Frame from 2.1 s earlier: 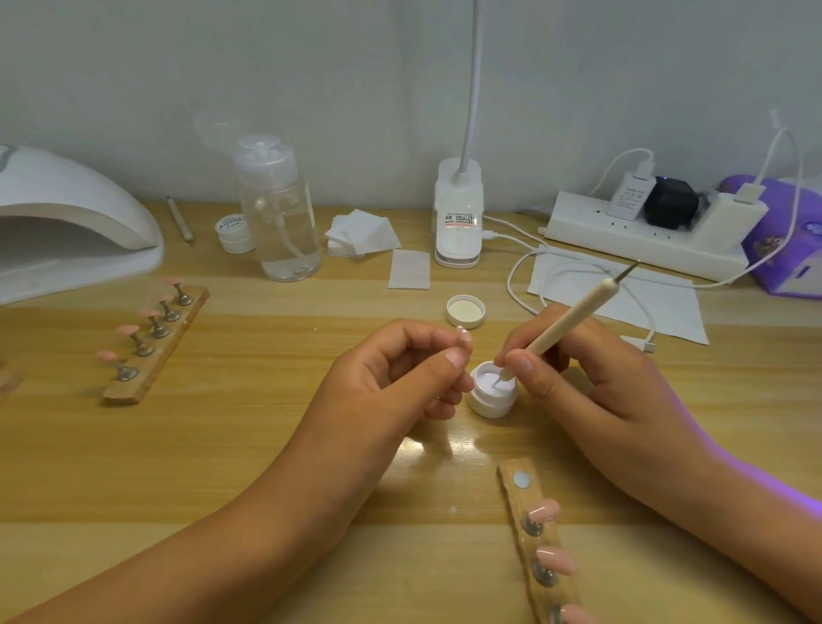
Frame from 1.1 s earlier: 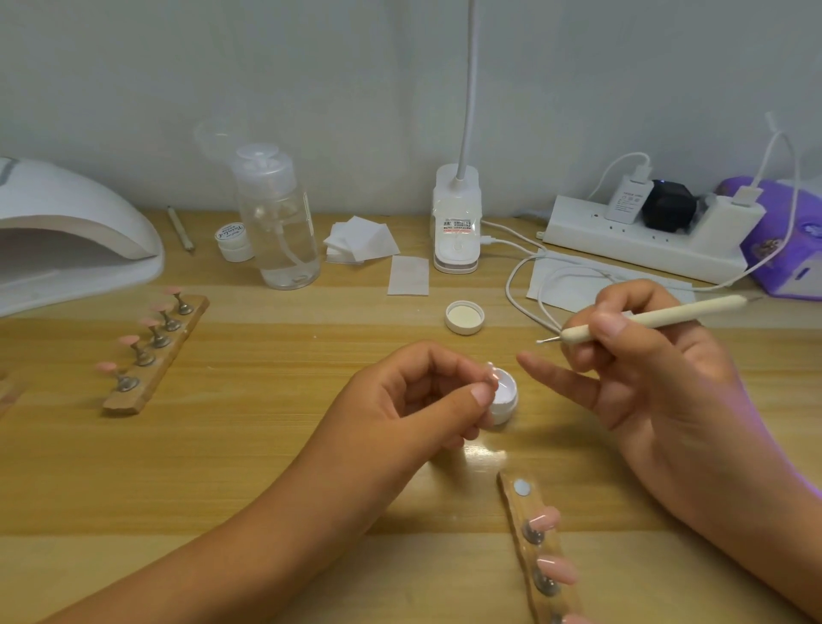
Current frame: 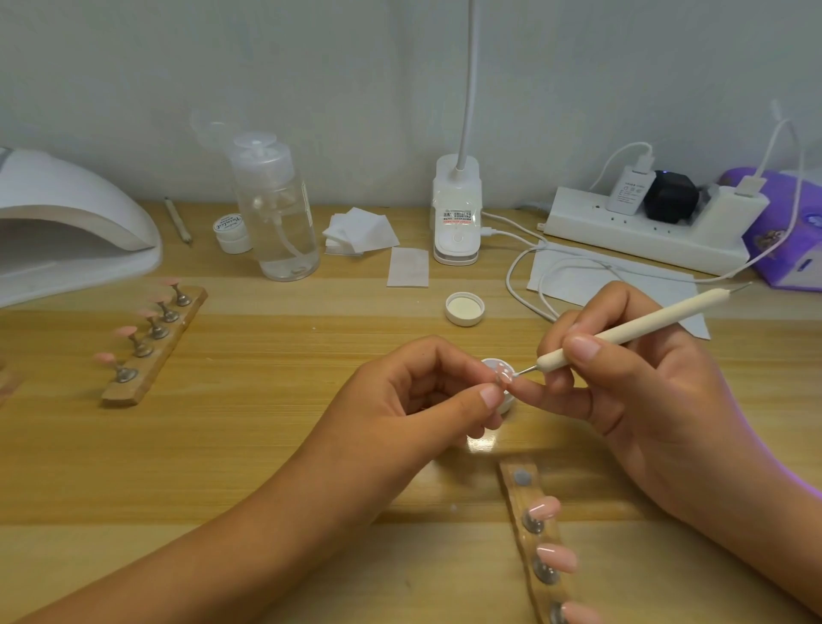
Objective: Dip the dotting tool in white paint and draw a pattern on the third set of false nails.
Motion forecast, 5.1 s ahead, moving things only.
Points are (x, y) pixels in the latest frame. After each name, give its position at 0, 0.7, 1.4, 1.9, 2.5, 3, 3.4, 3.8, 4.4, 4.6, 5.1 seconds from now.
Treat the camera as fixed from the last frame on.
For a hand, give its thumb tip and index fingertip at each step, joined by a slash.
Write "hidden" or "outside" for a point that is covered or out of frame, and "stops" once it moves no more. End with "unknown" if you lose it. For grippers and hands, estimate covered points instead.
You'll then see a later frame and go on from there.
cream dotting tool: (632, 331) (630, 331) (628, 331) (643, 307) (640, 306) (638, 291) (598, 297) (577, 310) (562, 316) (562, 316) (608, 294)
pink false nail on metal stand: (503, 378) (503, 378) (503, 379) (516, 399) (542, 463) (536, 468) stops
pink false nail on metal stand: (541, 513) (541, 513) (541, 513) (541, 513) (541, 513) (541, 513) (545, 511) (546, 501) (482, 362) (465, 345) (474, 352)
left hand: (499, 398)/(515, 395) (500, 399)/(514, 394) (499, 398)/(514, 392) (531, 427)/(520, 421) (547, 481)/(544, 463) (546, 520)/(554, 507) (558, 523)/(558, 504) (561, 518)/(550, 509) (490, 390)/(489, 389) (479, 364)/(475, 364) (471, 367)/(488, 350)
right hand: (569, 352)/(581, 362) (567, 357)/(576, 357) (568, 358)/(576, 358) (587, 307)/(599, 318) (582, 307)/(593, 318) (563, 310)/(544, 289) (540, 327)/(523, 314) (525, 343)/(515, 345) (515, 355)/(505, 357) (515, 358)/(505, 359) (548, 324)/(536, 316)

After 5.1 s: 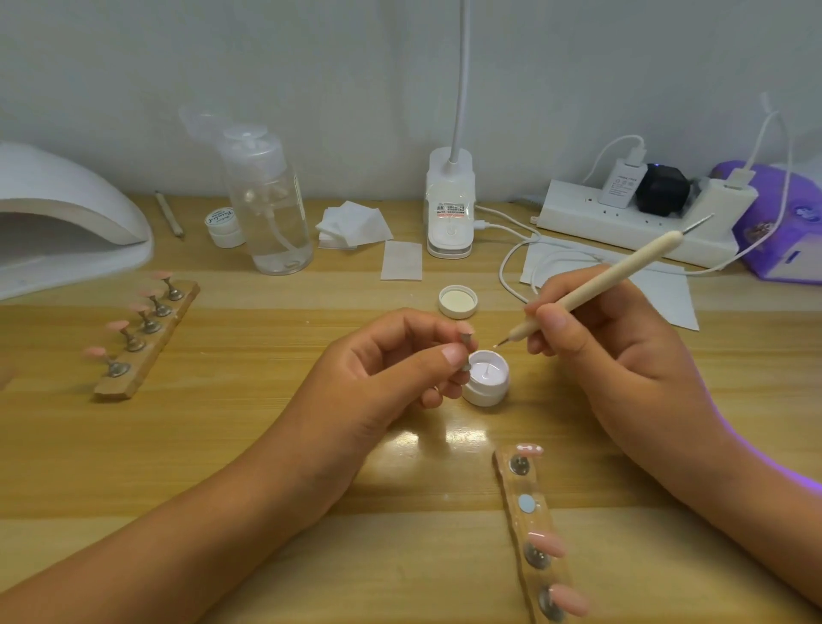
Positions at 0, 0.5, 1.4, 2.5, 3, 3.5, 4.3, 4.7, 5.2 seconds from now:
cream dotting tool: (597, 284) (630, 298) (626, 322) (620, 324) (621, 324) (620, 323) (621, 323) (631, 301) (566, 318)
pink false nail on metal stand: (465, 342) (490, 374) (507, 389) (510, 396) (511, 395) (510, 394) (510, 394) (507, 389) (460, 326)
left hand: (462, 357)/(479, 341) (493, 391)/(504, 380) (508, 416)/(513, 400) (507, 419)/(508, 406) (507, 419)/(509, 409) (507, 418)/(510, 406) (506, 417)/(512, 407) (506, 408)/(513, 400) (455, 365)/(461, 343)
right hand: (539, 315)/(527, 307) (582, 313)/(577, 310) (565, 349)/(573, 349) (559, 354)/(569, 353) (559, 352)/(572, 351) (559, 353)/(573, 352) (563, 354)/(575, 354) (561, 314)/(579, 295) (511, 334)/(498, 342)

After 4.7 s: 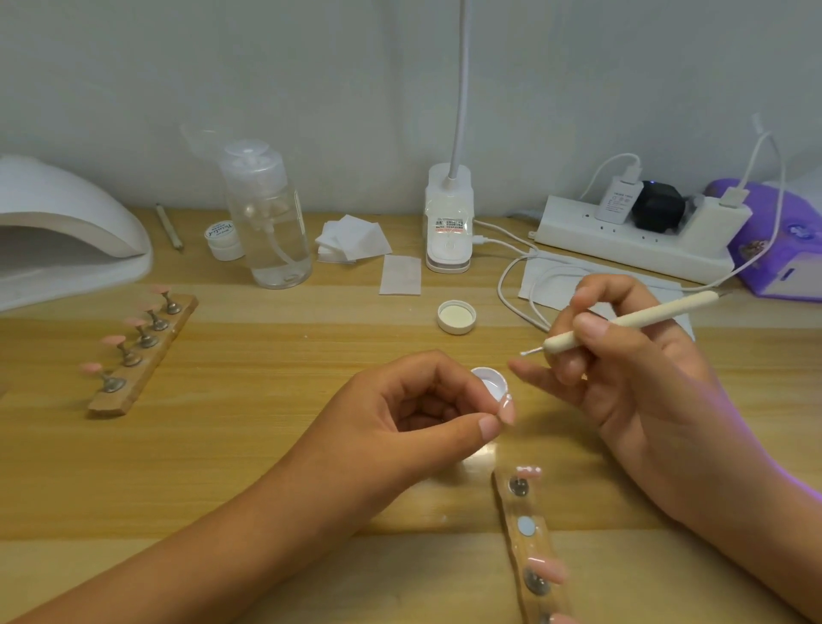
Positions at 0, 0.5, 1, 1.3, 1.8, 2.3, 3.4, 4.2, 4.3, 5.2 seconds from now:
cream dotting tool: (629, 322) (565, 337) (559, 340) (566, 332) (627, 306) (610, 326) (604, 332) stops
pink false nail on metal stand: (506, 410) (458, 346) (458, 346) (457, 343) (499, 393) (506, 402) (506, 405) stops
left hand: (505, 429)/(512, 421) (454, 386)/(460, 362) (471, 385)/(473, 358) (459, 377)/(474, 351) (501, 423)/(505, 412) (506, 432)/(508, 422) stops
right hand: (560, 334)/(577, 315) (510, 353)/(497, 361) (505, 360)/(491, 371) (512, 354)/(494, 363) (570, 339)/(576, 336) (555, 369)/(555, 355) (553, 371)/(553, 367) stops

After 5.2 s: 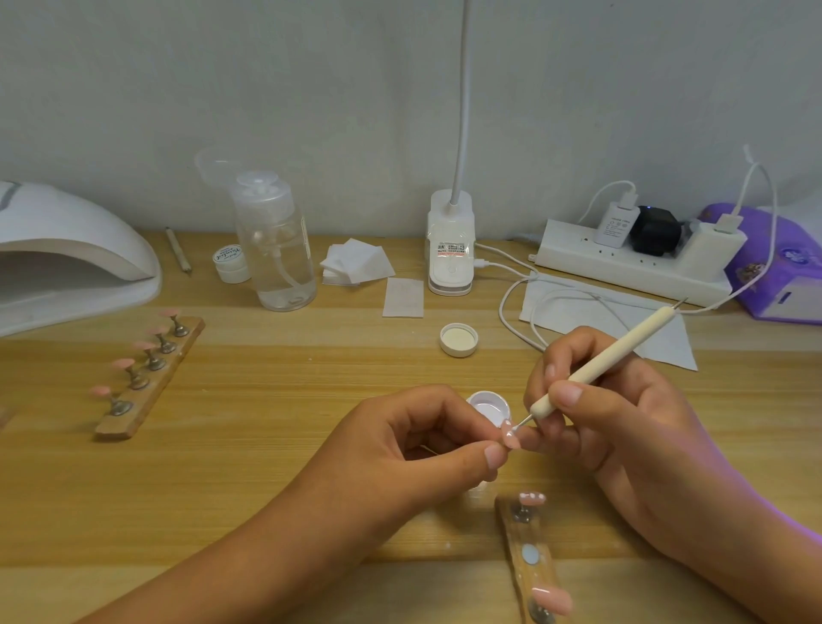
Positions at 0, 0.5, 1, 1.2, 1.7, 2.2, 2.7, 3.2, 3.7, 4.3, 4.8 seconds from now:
cream dotting tool: (602, 362) (616, 331) (564, 362) (556, 365) (620, 333) (645, 381) (644, 389) (639, 391) (640, 393) (633, 317) (559, 358)
pink false nail on metal stand: (510, 436) (475, 388) (471, 382) (472, 384) (476, 390) (499, 420) (503, 425) (505, 426) (505, 427) (487, 398) (459, 370)
left hand: (507, 461)/(515, 453) (486, 419)/(490, 407) (471, 407)/(483, 392) (472, 408)/(486, 397) (480, 413)/(490, 404) (504, 446)/(513, 432) (510, 456)/(511, 440) (510, 456)/(514, 445) (508, 456)/(513, 446) (494, 434)/(499, 421) (460, 392)/(473, 382)
right hand: (558, 401)/(558, 396) (544, 350)/(533, 350) (514, 388)/(493, 390) (507, 393)/(487, 399) (545, 362)/(542, 350) (567, 391)/(578, 399) (558, 402)/(575, 411) (553, 403)/(568, 411) (547, 411)/(567, 412) (576, 343)/(569, 326) (504, 395)/(489, 394)

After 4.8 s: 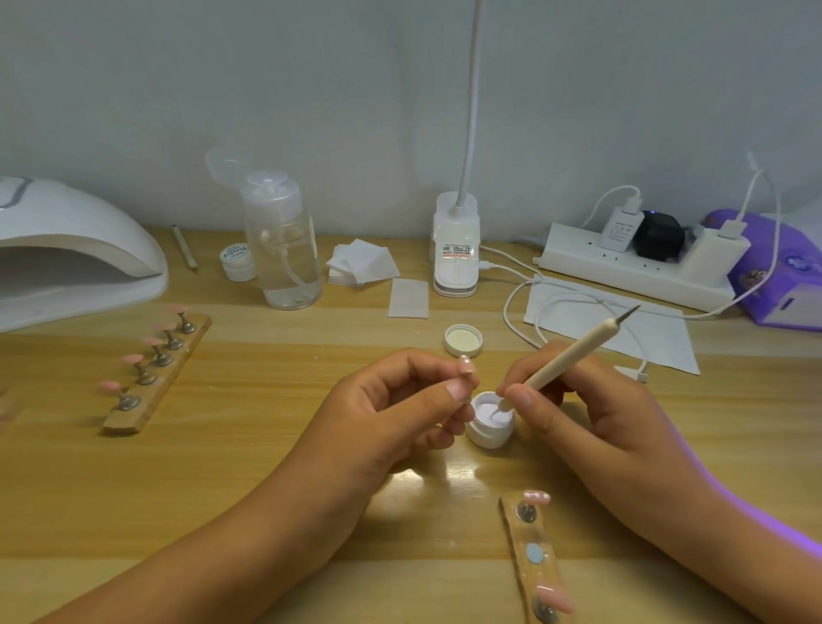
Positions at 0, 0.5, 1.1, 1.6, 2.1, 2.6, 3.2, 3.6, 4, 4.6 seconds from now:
cream dotting tool: (565, 359) (616, 340) (629, 337) (645, 389) (643, 397) (641, 404) stops
pink false nail on metal stand: (466, 369) (467, 370) (486, 393) (501, 410) (504, 414) stops
left hand: (467, 391)/(480, 381) (474, 395)/(481, 384) (488, 419)/(494, 412) (504, 439)/(511, 432) (512, 446)/(511, 436) (507, 446)/(508, 438) (506, 447)/(509, 437) (505, 444)/(513, 436) (505, 445)/(514, 438) (509, 449)/(511, 439)
right hand: (510, 395)/(495, 394) (556, 365)/(539, 358) (612, 345)/(588, 351) (565, 392)/(592, 399) (564, 401)/(590, 405) (560, 404)/(589, 410) stops

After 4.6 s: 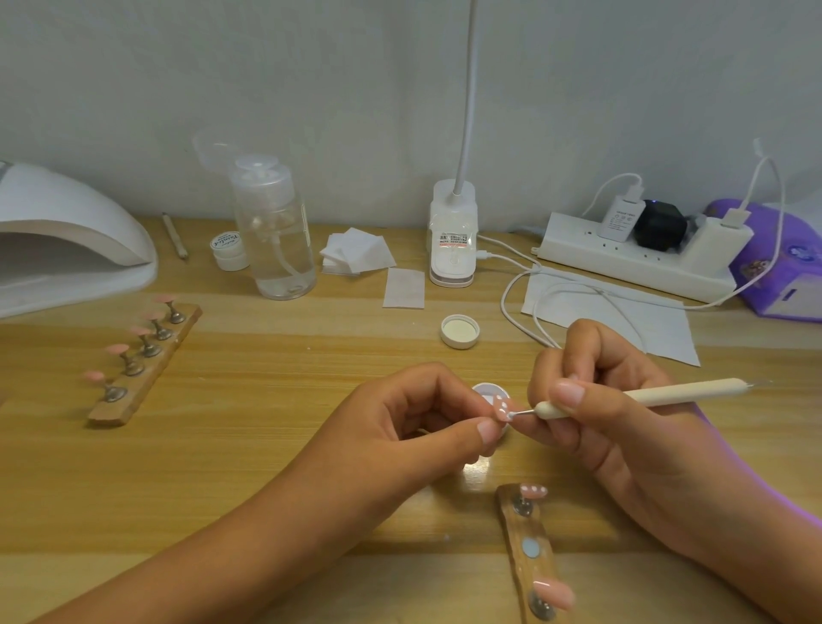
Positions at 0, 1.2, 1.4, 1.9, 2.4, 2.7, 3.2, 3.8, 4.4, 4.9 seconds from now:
cream dotting tool: (641, 398) (647, 394) (644, 399) (643, 401) (642, 398) (653, 372) (652, 366) (672, 361) (610, 335) (572, 349)
pink false nail on metal stand: (502, 409) (513, 424) (513, 426) (513, 426) (514, 428) (465, 361) (567, 554) (543, 533) stops
pink false nail on metal stand: (550, 597) (550, 597) (550, 597) (550, 597) (550, 597) (550, 597) (550, 597) (554, 594) (561, 601) (455, 369)
left hand: (506, 441)/(508, 431) (504, 453)/(511, 438) (505, 451)/(510, 440) (504, 453)/(509, 442) (506, 453)/(508, 440) (474, 397)/(473, 380) (556, 565)/(546, 550) (543, 595)/(557, 584) (566, 572)/(541, 575) (476, 390)/(476, 367)
right hand: (559, 399)/(585, 403) (563, 390)/(588, 395) (561, 397)/(587, 401) (556, 397)/(583, 400) (559, 394)/(582, 401) (579, 350)/(600, 370) (574, 338)/(594, 357) (593, 319)/(587, 327) (546, 359)/(530, 348) (526, 376)/(503, 376)

